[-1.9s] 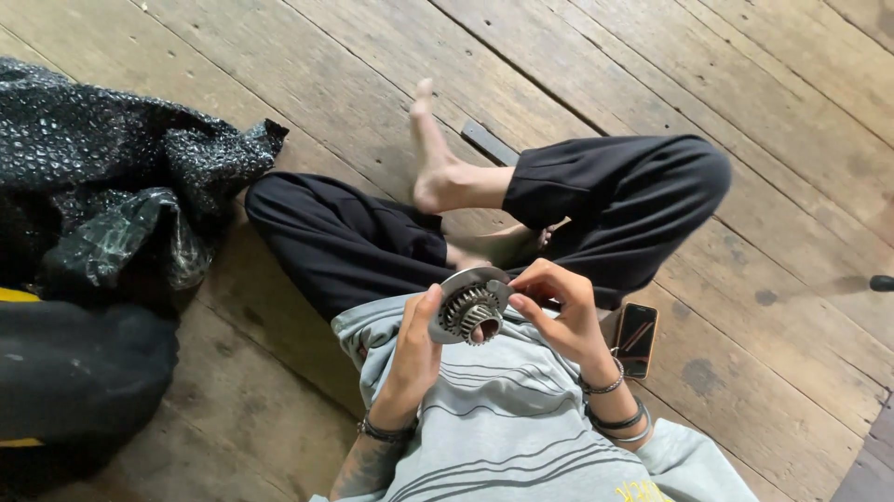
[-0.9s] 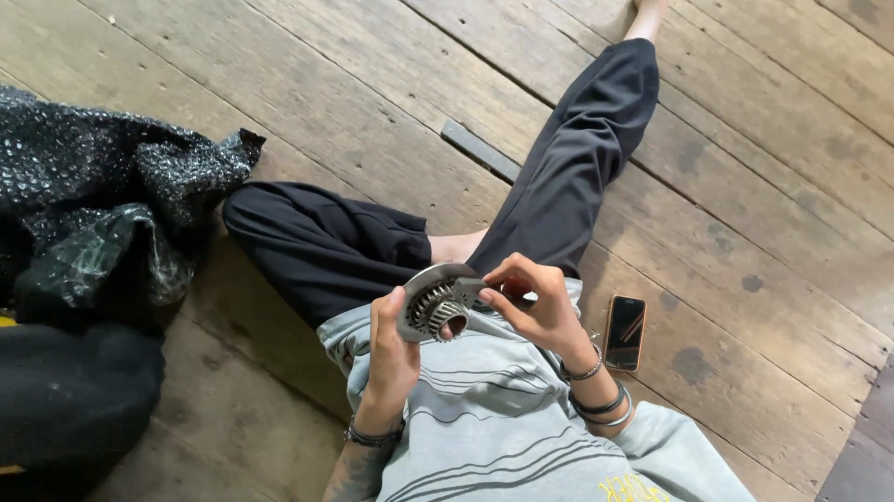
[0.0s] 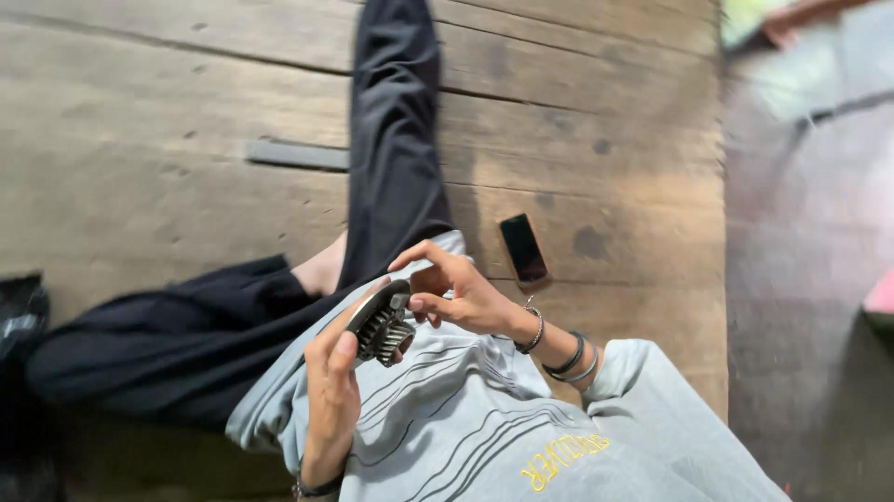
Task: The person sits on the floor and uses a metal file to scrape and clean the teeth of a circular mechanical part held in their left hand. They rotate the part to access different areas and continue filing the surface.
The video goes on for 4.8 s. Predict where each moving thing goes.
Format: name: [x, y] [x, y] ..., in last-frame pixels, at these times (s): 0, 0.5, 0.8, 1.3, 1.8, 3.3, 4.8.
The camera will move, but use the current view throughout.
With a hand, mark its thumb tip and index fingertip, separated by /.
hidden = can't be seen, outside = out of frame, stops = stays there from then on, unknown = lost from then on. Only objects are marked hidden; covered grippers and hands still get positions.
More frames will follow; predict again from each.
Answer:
round metal gear with disc flange: [380, 323] [401, 328] [380, 344] [366, 358] [414, 393] [325, 326] [338, 328]
long dark metal file: [409, 301] [429, 310] [416, 321] [411, 309] hidden [408, 322] [389, 264]
left hand: [354, 326]/[386, 283] [430, 350]/[414, 292] [402, 351]/[397, 311] [388, 353]/[379, 313] [433, 397]/[435, 347] [301, 386]/[278, 316] [397, 386]/[276, 268]
right hand: [409, 299]/[394, 273] [430, 311]/[424, 302] [417, 322]/[410, 306] [411, 319]/[407, 299] [393, 315]/[386, 289] [406, 345]/[408, 308] [366, 349]/[358, 284]

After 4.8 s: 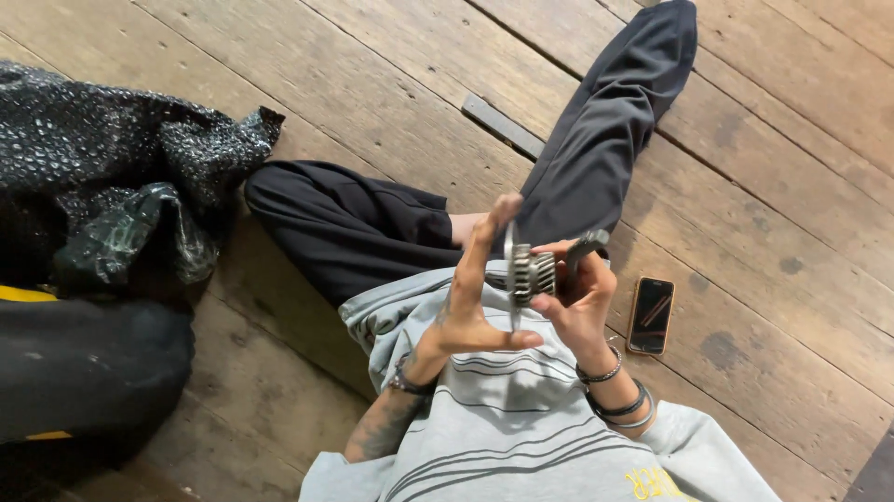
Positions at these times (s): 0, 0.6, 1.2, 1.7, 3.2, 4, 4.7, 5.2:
round metal gear with disc flange: [524, 276] [490, 76] [463, 190] [485, 210] [503, 229] [603, 252] [583, 264] [629, 262]
long dark metal file: [581, 251] [665, 100] [660, 178] [623, 170] [657, 179] [808, 223] [833, 235] [835, 234]
left hand: [544, 352]/[504, 201] [401, 58]/outside [379, 152]/[506, 97] [421, 156]/[536, 136] [450, 162]/[564, 171] [559, 168]/[666, 206] [528, 176]/[613, 234] [589, 174]/[672, 233]
right hand: [526, 307]/[535, 253] [711, 107]/[659, 121] [695, 169]/[625, 160] [604, 157]/[606, 164] [634, 185]/[624, 178] [804, 202]/[777, 226] [828, 210]/[804, 242] [826, 207]/[801, 245]

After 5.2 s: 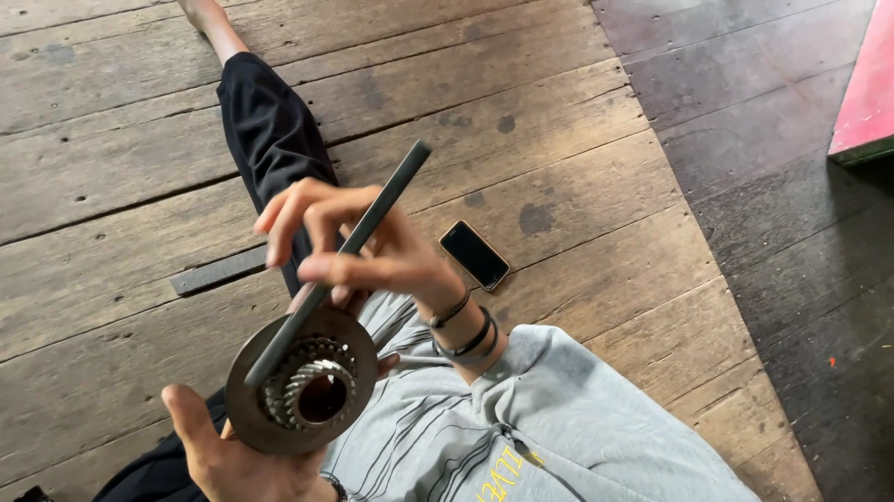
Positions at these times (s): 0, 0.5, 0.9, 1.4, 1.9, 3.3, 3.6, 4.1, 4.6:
round metal gear with disc flange: [302, 381] [282, 390] [305, 389] [384, 366] [391, 326] [249, 382] [180, 451] outside outside
long dark metal file: [341, 261] [314, 287] [324, 286] [380, 254] [478, 262] [404, 354] [304, 478] outside outside
left hand: [172, 390]/[311, 317] [145, 414]/[277, 329] [175, 404]/[311, 324] [291, 338]/[392, 314] [325, 313]/[380, 251] [128, 461]/[168, 347] outside/[106, 425] outside/[66, 498] outside
right hand: [299, 267]/[340, 284] [269, 299]/[315, 301] [291, 296]/[323, 299] [346, 268]/[377, 274] [460, 257]/[473, 263] [402, 386]/[384, 384] [338, 484]/[287, 487] outside outside

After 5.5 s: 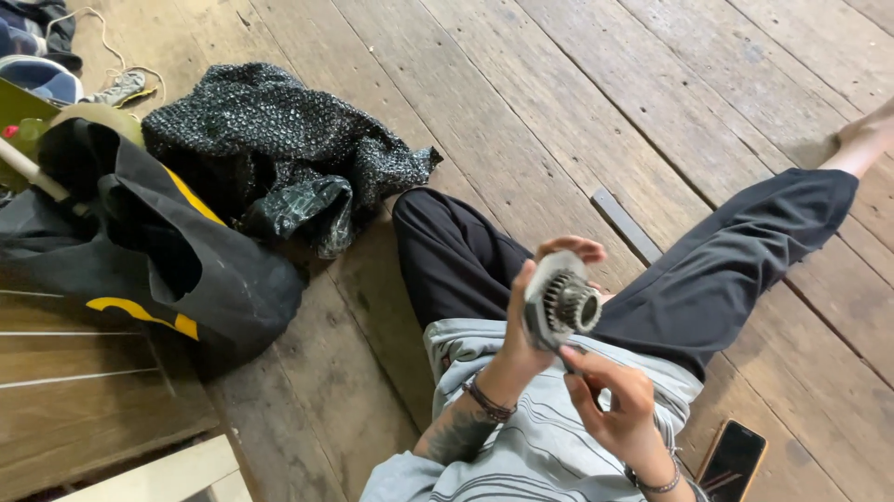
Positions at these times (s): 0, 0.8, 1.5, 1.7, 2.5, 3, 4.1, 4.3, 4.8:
left hand: [531, 264]/[579, 249] [515, 268]/[581, 233] [534, 266]/[594, 234] [515, 255]/[578, 226] [521, 263]/[574, 231] [531, 267]/[580, 234] [538, 277]/[589, 244] [522, 269]/[573, 234] [529, 263]/[587, 228]
right hand: [571, 375]/[566, 354] [560, 385]/[550, 368] [580, 372]/[570, 351] [581, 384]/[569, 362] [577, 389]/[566, 365] [574, 388]/[564, 363] [570, 372]/[564, 348] [567, 383]/[558, 361] [574, 376]/[565, 353]

